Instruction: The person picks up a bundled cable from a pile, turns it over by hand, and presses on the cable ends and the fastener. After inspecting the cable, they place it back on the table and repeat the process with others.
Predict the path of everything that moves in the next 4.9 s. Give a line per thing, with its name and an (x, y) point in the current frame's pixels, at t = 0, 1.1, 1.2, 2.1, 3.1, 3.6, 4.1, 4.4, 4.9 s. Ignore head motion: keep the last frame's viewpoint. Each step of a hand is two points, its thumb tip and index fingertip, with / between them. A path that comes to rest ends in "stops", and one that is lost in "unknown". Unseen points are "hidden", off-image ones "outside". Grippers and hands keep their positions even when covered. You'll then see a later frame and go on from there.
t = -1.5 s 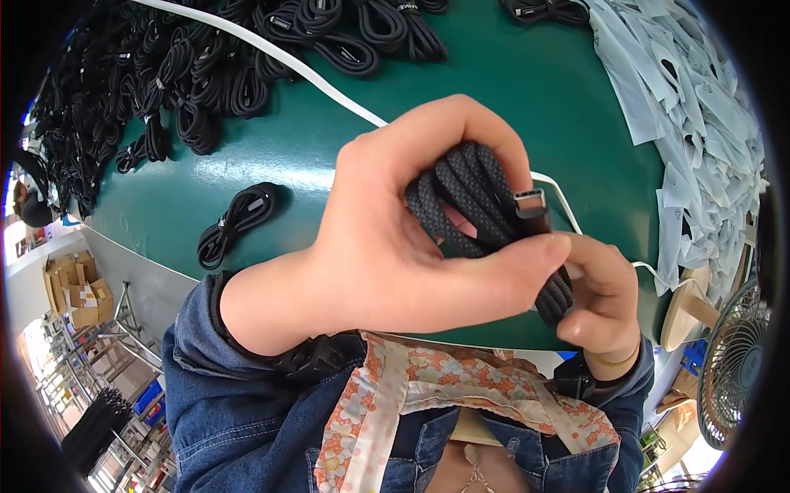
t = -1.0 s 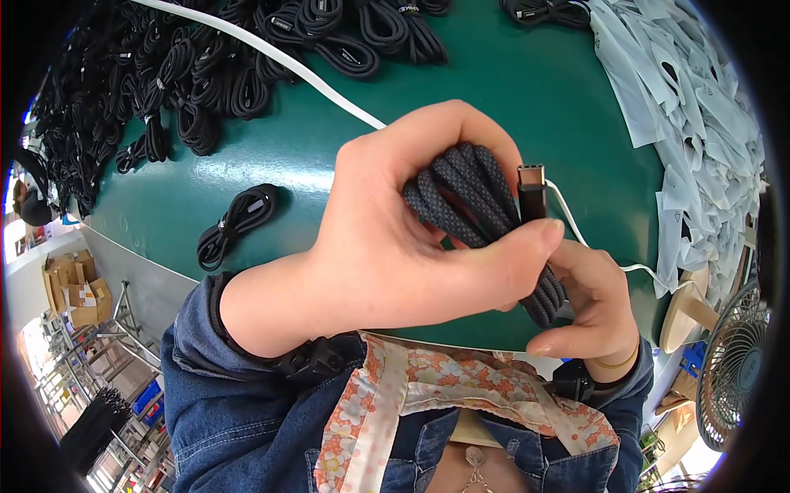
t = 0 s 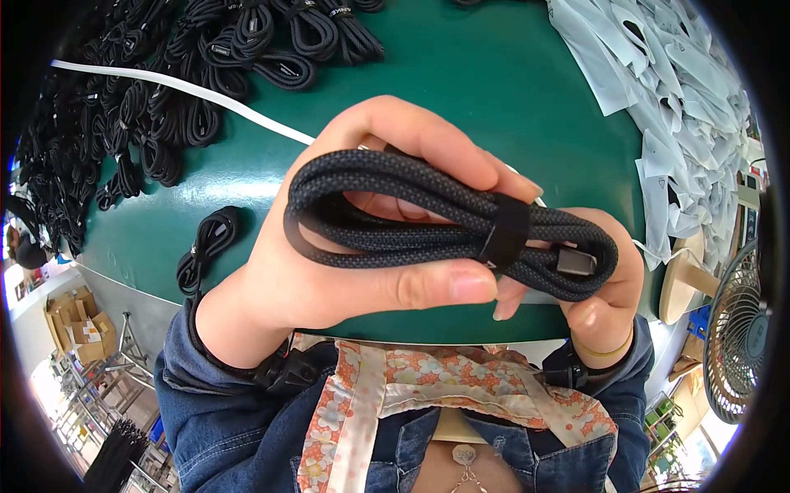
bundled black braided cable: (451, 226) (474, 315) (476, 316) hidden hidden hidden hidden hidden hidden
bundled black braided cable: (207, 249) (207, 249) (207, 249) (499, 225) (491, 236) (500, 235) (508, 221) (484, 327) hidden
left hand: (466, 325)/(466, 170) (395, 292)/(368, 176) (276, 298)/(243, 206) (492, 301)/(518, 185) (477, 300)/(512, 176) (502, 249)/(470, 200) (489, 203)/(474, 184) (393, 221)/(379, 221) (353, 152)/(334, 151)
right hand: (565, 325)/(535, 218) (536, 302)/(510, 272) (512, 311)/(494, 295) (561, 309)/(559, 186) (549, 314)/(572, 190) (646, 270)/(550, 249) (644, 272)/(568, 235) (510, 331)/(492, 272) (638, 192)/(588, 124)

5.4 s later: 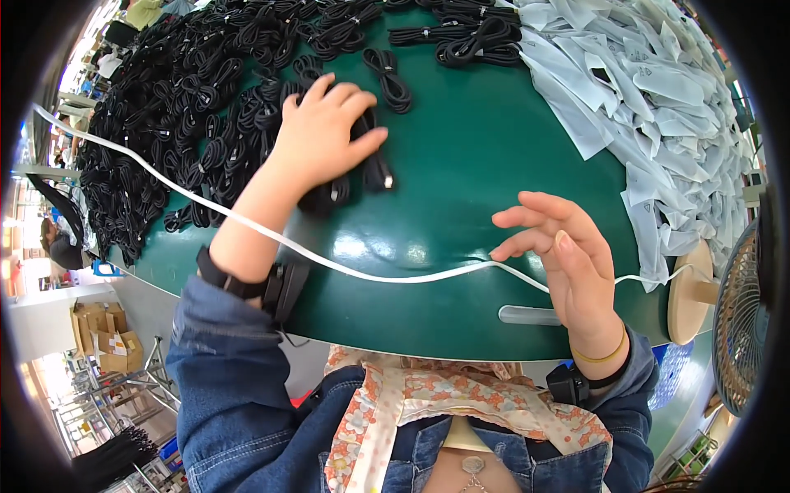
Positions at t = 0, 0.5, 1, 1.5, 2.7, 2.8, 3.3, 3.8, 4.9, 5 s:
bundled black braided cable: (373, 154) (369, 202) (487, 253) (496, 266) (498, 254) (498, 253) (485, 255) (485, 251) (471, 303) (476, 107)
left hand: (372, 131)/(364, 97) (363, 261)/(354, 228) (474, 284)/(464, 199) (461, 298)/(469, 226) (467, 290)/(471, 202) (466, 288)/(469, 201) (465, 288)/(455, 228) (417, 185)/(434, 274) (349, 252)/(327, 244) (325, 231)/(312, 211)
right hand: (562, 233)/(528, 196) (552, 244)/(512, 216) (541, 283)/(512, 236) (563, 286)/(533, 226) (561, 298)/(549, 227) (558, 294)/(546, 225) (542, 293)/(556, 205) (569, 296)/(547, 237) (531, 288)/(499, 249) (582, 206)/(544, 174)

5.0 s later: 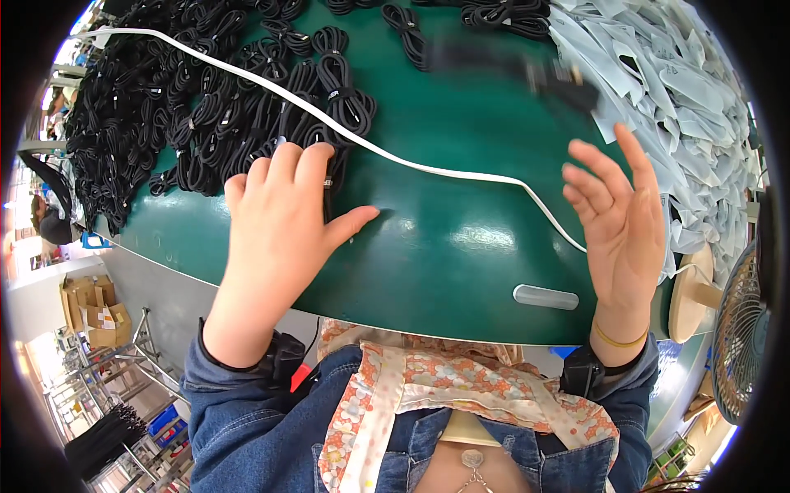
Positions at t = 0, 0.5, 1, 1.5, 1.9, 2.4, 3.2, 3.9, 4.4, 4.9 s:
bundled black braided cable: (328, 176) (365, 233) (521, 214) (510, 205) (513, 213) (507, 214) (502, 296) hidden hidden hidden
bundled black braided cable: (344, 95) (344, 95) (344, 95) (344, 95) (344, 95) (344, 95) (344, 95) (484, 260) (459, 190) (457, 197)
left hand: (334, 189)/(321, 165) (307, 245)/(334, 207) (498, 253)/(511, 150) (486, 274)/(492, 131) (494, 272)/(488, 153) (421, 112)/(477, 183) (455, 227)/(439, 224) (464, 286)/(493, 231) (463, 216)/(453, 108) (485, 254)/(471, 132)
right hand: (623, 187)/(583, 149) (579, 232)/(552, 203) (623, 261)/(582, 188) (599, 281)/(611, 175) (595, 292)/(605, 179) (606, 258)/(574, 186) (578, 253)/(541, 223) (572, 233)/(546, 181) (532, 286)/(526, 201) (545, 285)/(550, 202)

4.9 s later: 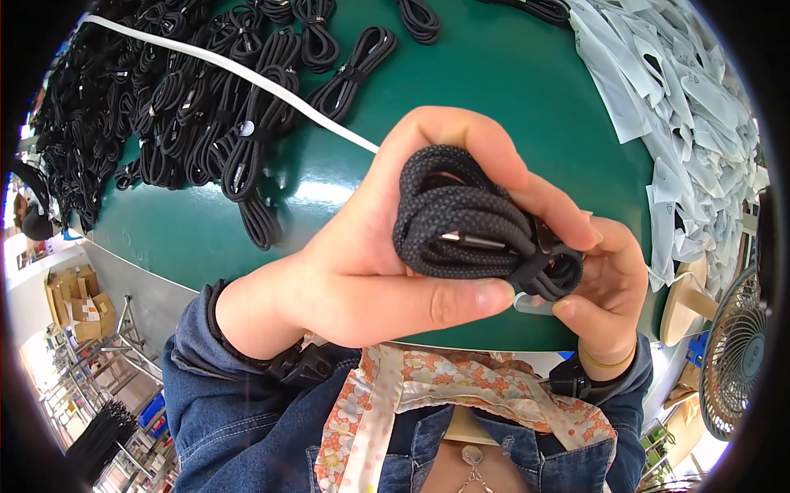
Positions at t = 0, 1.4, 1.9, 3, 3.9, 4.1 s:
bundled black braided cable: (484, 228) (547, 236) (506, 309) hidden hidden hidden
bundled black braided cable: (352, 74) (352, 74) (352, 74) (524, 259) (543, 253) (522, 228)
left hand: (512, 302)/(512, 140) (489, 166)/(503, 161) (393, 201)/(396, 182) (491, 291)/(510, 189) (487, 301)/(527, 227) (509, 249)/(491, 183)
right hand: (558, 311)/(575, 220) (641, 280)/(568, 268) (586, 285)/(544, 230) (604, 272)/(565, 208) (666, 230)/(583, 179) (637, 280)/(580, 182)

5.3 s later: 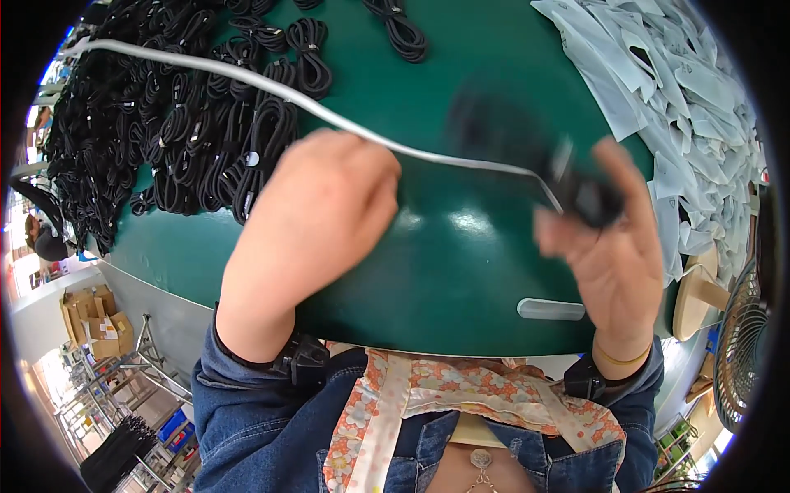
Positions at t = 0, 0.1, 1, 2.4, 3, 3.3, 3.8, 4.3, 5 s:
bundled black braided cable: (533, 158) (554, 38) hidden hidden hidden hidden hidden hidden hidden
bundled black braided cable: hidden hidden (473, 298) (483, 250) (494, 251) (498, 334) (527, 277) (524, 285) (519, 296)
left hand: (384, 187)/(392, 162) (341, 148)/(346, 121) (472, 346)/(468, 265) (467, 298)/(443, 210) (456, 200)/(462, 212) (418, 230)/(418, 226) (466, 379)/(477, 253) (452, 398)/(475, 272) (461, 362)/(473, 292)
right hand: (580, 248)/(555, 166) (636, 225)/(614, 142) (537, 322)/(515, 258) (562, 299)/(570, 203) (570, 304)/(569, 226) (525, 329)/(515, 295) (634, 268)/(575, 255) (640, 264)/(573, 269) (629, 287)/(577, 262)

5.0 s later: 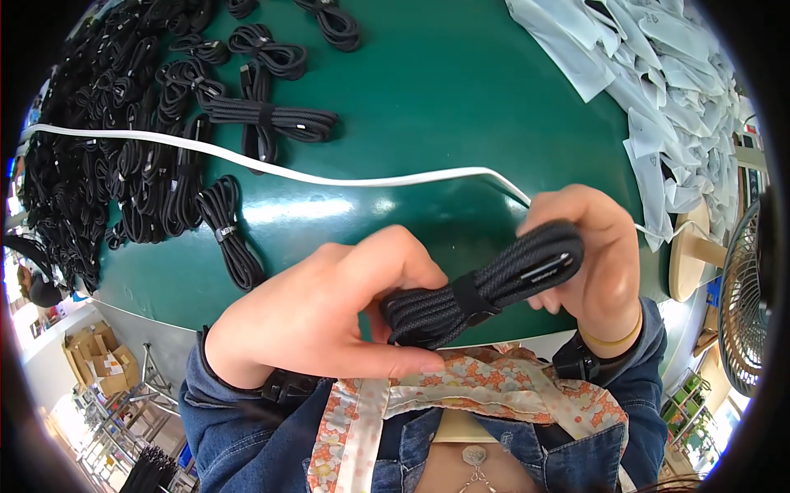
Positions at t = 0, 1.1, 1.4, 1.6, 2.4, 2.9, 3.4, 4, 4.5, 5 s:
bundled black braided cable: (268, 116) (280, 235) (363, 238) (329, 277) (447, 289) (458, 242) (452, 255) (454, 277) (463, 321) hidden
bundled black braided cable: (257, 116) (257, 116) (257, 116) (257, 116) (257, 116) (257, 116) (257, 116) (257, 116) (287, 117) (360, 190)
left hand: (430, 365)/(431, 289) (292, 240)/(259, 181) (360, 246)/(356, 201) (343, 263)/(345, 239) (372, 331)/(353, 288) (407, 306)/(384, 174) (391, 325)/(367, 201) (382, 254)/(410, 230) (313, 181)/(326, 153) (360, 245)/(375, 233)
right hand: (612, 268)/(546, 244) (512, 255)/(482, 221) (480, 288)/(463, 249) (498, 284)/(491, 247) (496, 324)/(498, 245) (527, 316)/(580, 188) (524, 321)/(589, 201) (572, 297)/(556, 192) (507, 301)/(480, 229) (585, 231)/(549, 146)

